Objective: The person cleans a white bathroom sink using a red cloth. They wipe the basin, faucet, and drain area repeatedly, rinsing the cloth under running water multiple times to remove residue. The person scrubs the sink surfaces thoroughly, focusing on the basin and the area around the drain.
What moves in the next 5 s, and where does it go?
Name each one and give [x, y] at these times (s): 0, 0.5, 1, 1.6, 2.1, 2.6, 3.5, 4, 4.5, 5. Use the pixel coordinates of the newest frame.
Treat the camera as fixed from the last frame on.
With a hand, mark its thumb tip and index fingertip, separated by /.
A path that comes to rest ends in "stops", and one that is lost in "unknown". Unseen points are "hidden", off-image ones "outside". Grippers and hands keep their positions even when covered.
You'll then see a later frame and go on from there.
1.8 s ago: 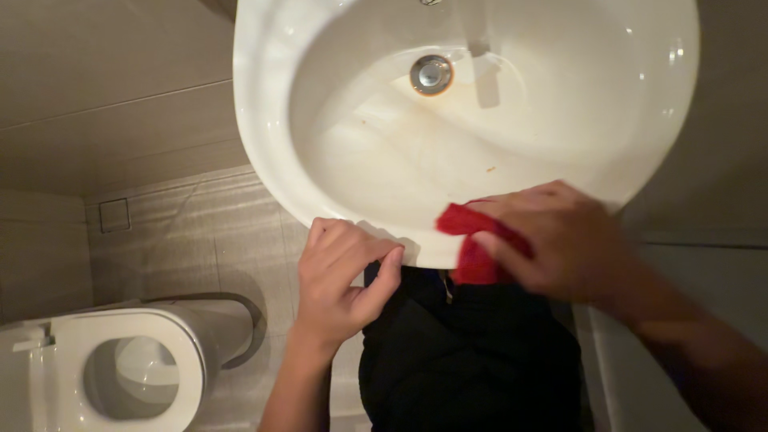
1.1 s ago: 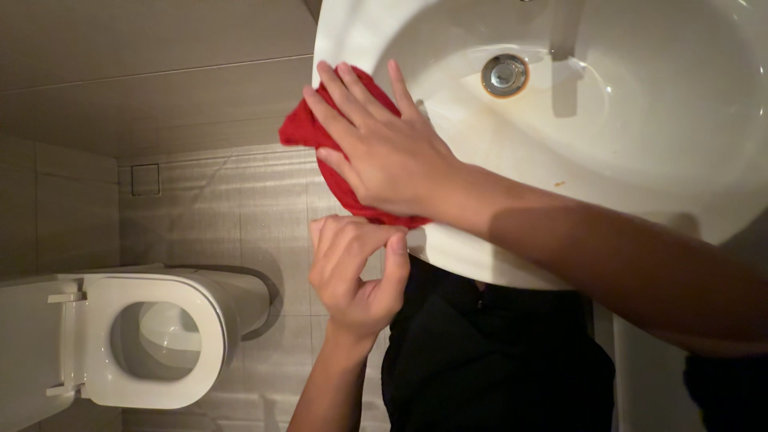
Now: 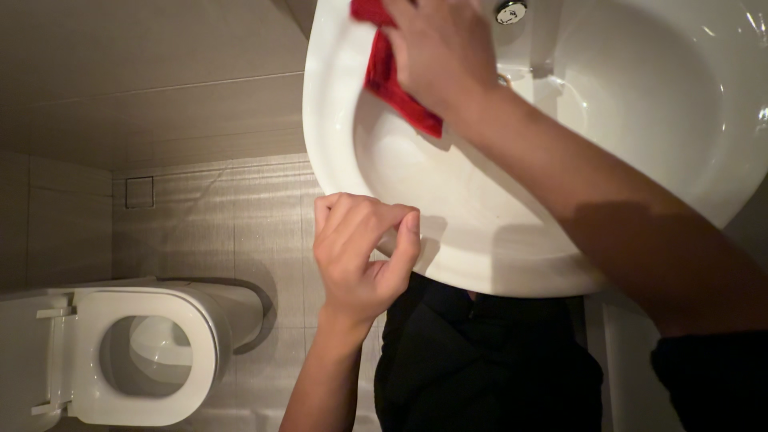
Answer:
red cloth: [390, 72] [368, 171] [447, 231] [498, 236] [539, 193] [553, 205] [541, 167] [591, 163] [548, 155] [554, 112]
left hand: [413, 212]/[411, 222] [375, 191]/[389, 186] [423, 185]/[430, 189] [452, 125]/[450, 116] [460, 126]/[456, 117] [460, 133]/[456, 124] [427, 117]/[423, 140] [447, 138]/[434, 157] [450, 142]/[437, 156] [451, 145]/[442, 159]
right hand: [385, 35]/outside [383, 208]/[349, 180] [454, 234]/[431, 227] [490, 243]/[485, 230] [530, 200]/[526, 177] [546, 199]/[512, 192] [534, 166]/[511, 146] [588, 168]/[546, 164] [544, 150]/[516, 139] [557, 111]/[539, 85]

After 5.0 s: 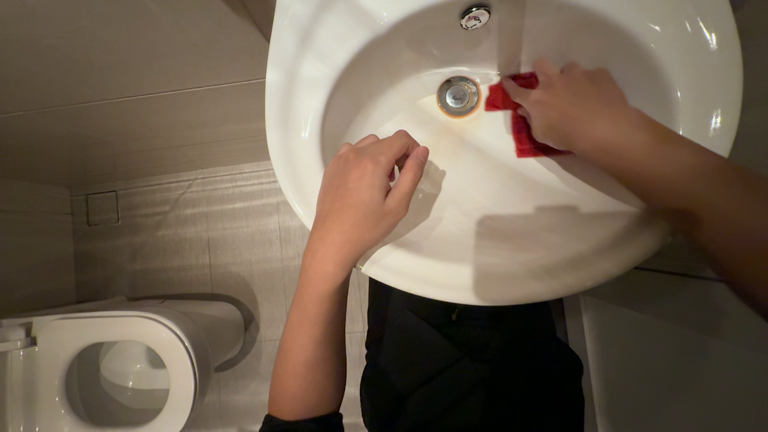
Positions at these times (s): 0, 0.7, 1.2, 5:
red cloth: [524, 114] [561, 101] [661, 77] [526, 152]
right hand: [527, 113]/[509, 89] [562, 117]/[548, 96] [603, 109]/[604, 91] [506, 119]/[481, 122]

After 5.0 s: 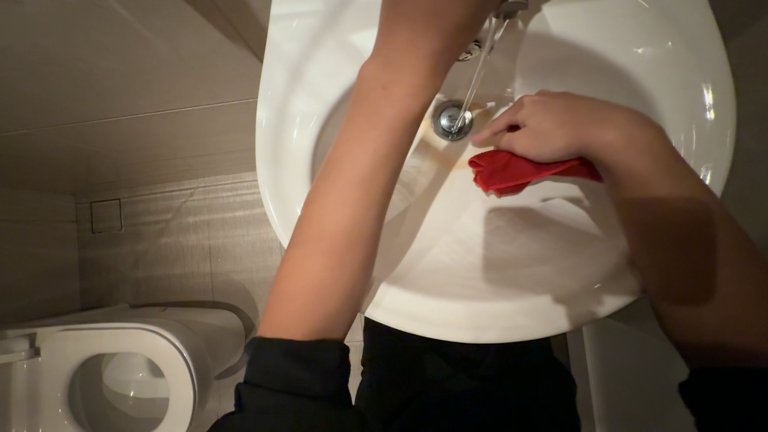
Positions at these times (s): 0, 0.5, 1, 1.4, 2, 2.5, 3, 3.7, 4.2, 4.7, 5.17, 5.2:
red cloth: [522, 172] [526, 165] [525, 168] [526, 167] [525, 129] [465, 134] [453, 124] [486, 82] [495, 78] [504, 82] hidden hidden
right hand: [502, 140]/[478, 141] [505, 138]/[498, 143] [503, 137]/[492, 144] [505, 138]/[491, 144] [490, 84]/[492, 96] [545, 14]/[530, 23] [556, 19]/[557, 27] [495, 104]/[490, 56] [462, 112]/[459, 86] [486, 134]/[496, 123] [471, 121]/[475, 116] [474, 114]/[484, 106]

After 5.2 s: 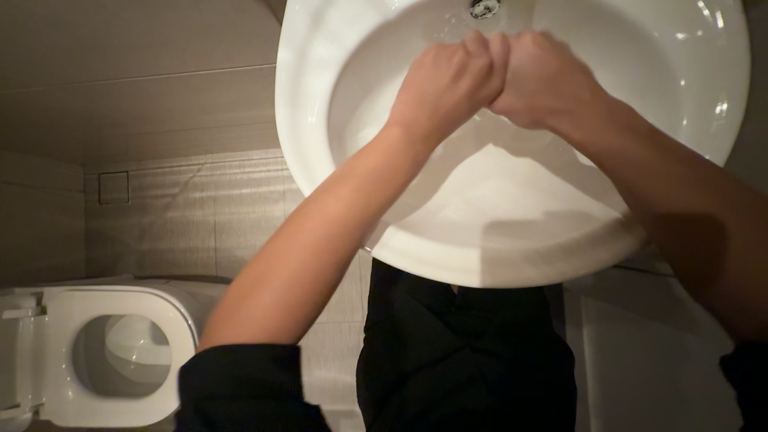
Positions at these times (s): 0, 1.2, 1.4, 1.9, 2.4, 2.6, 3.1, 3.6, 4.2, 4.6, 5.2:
red cloth: hidden [512, 100] [509, 93] [505, 114] [502, 203] [466, 183] [400, 112] [452, 195] [544, 113] [541, 156] [657, 85]
left hand: [469, 65]/[473, 57] [484, 135]/[484, 90] [479, 109]/[495, 65] [485, 75]/[496, 86] [426, 176]/[445, 161] [389, 146]/[405, 134] [398, 143]/[411, 123] [410, 142]/[406, 138] [469, 162]/[457, 149] [501, 177]/[487, 159] [525, 175]/[508, 167]
right hand: [484, 91]/[495, 82] [515, 108]/[499, 101] [531, 99]/[507, 82] [552, 94]/[544, 95] [540, 161]/[522, 177] [475, 217]/[453, 184] [386, 195]/[367, 154] [453, 229]/[445, 197] [538, 156]/[514, 121] [542, 185]/[527, 175] [636, 148]/[615, 101]

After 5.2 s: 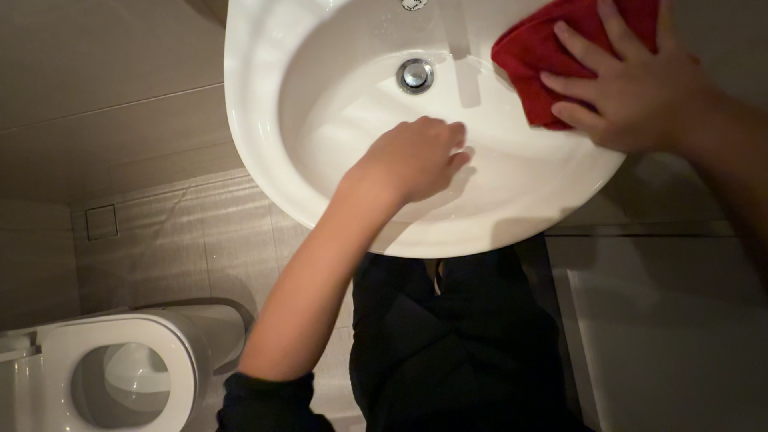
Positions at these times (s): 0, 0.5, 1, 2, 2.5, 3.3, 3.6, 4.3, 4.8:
red cloth: [574, 54] [435, 205] [273, 92] [361, 41] [399, 19] [423, 51] [458, 22] [398, 39] [428, 34]
left hand: [465, 156]/[451, 151] [349, 167]/[350, 161] [287, 134]/[252, 109] [364, 26]/[363, 21] [367, 101]/[360, 94] [376, 106]/[360, 113] [375, 107]/[362, 112] stops
right hand: [565, 117]/[541, 75] [443, 248]/[416, 208] [300, 194]/[262, 133] [394, 35]/[387, 34] [425, 62]/[399, 36] [448, 84]/[434, 59] [497, 64]/[471, 31] [425, 78]/[425, 65] [454, 67]/[445, 51]

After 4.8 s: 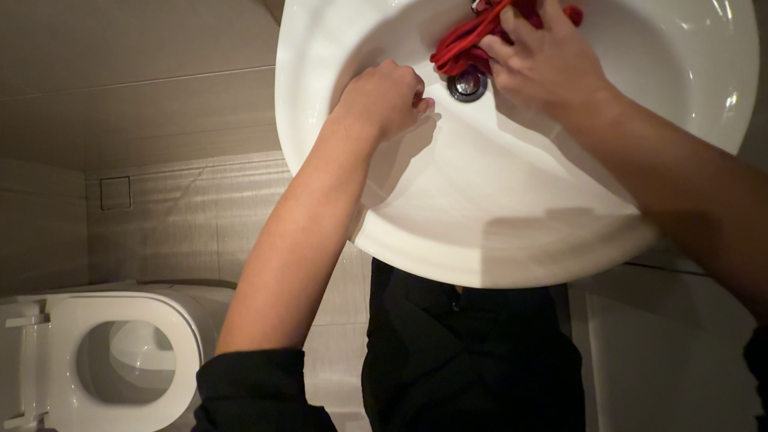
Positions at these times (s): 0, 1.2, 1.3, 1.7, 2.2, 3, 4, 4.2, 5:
red cloth: [492, 32] [466, 51] [462, 57] [474, 56] [492, 55] [484, 66] [448, 79] [442, 87] [449, 82]
left hand: [426, 107]/[415, 107] [432, 120]/[421, 113] [428, 120]/[418, 116] [424, 119]/[416, 119] [425, 120]/[415, 119] [427, 103]/[415, 105] [428, 78]/[417, 86] [430, 78]/[419, 84] [423, 95]/[414, 100]
right hand: [514, 67]/[507, 51] [481, 84]/[455, 58] [481, 88]/[445, 63] [503, 85]/[489, 63] [524, 69]/[490, 44] [481, 121]/[474, 87] [430, 153]/[426, 150] [399, 155]/[379, 139] [423, 140]/[405, 130]

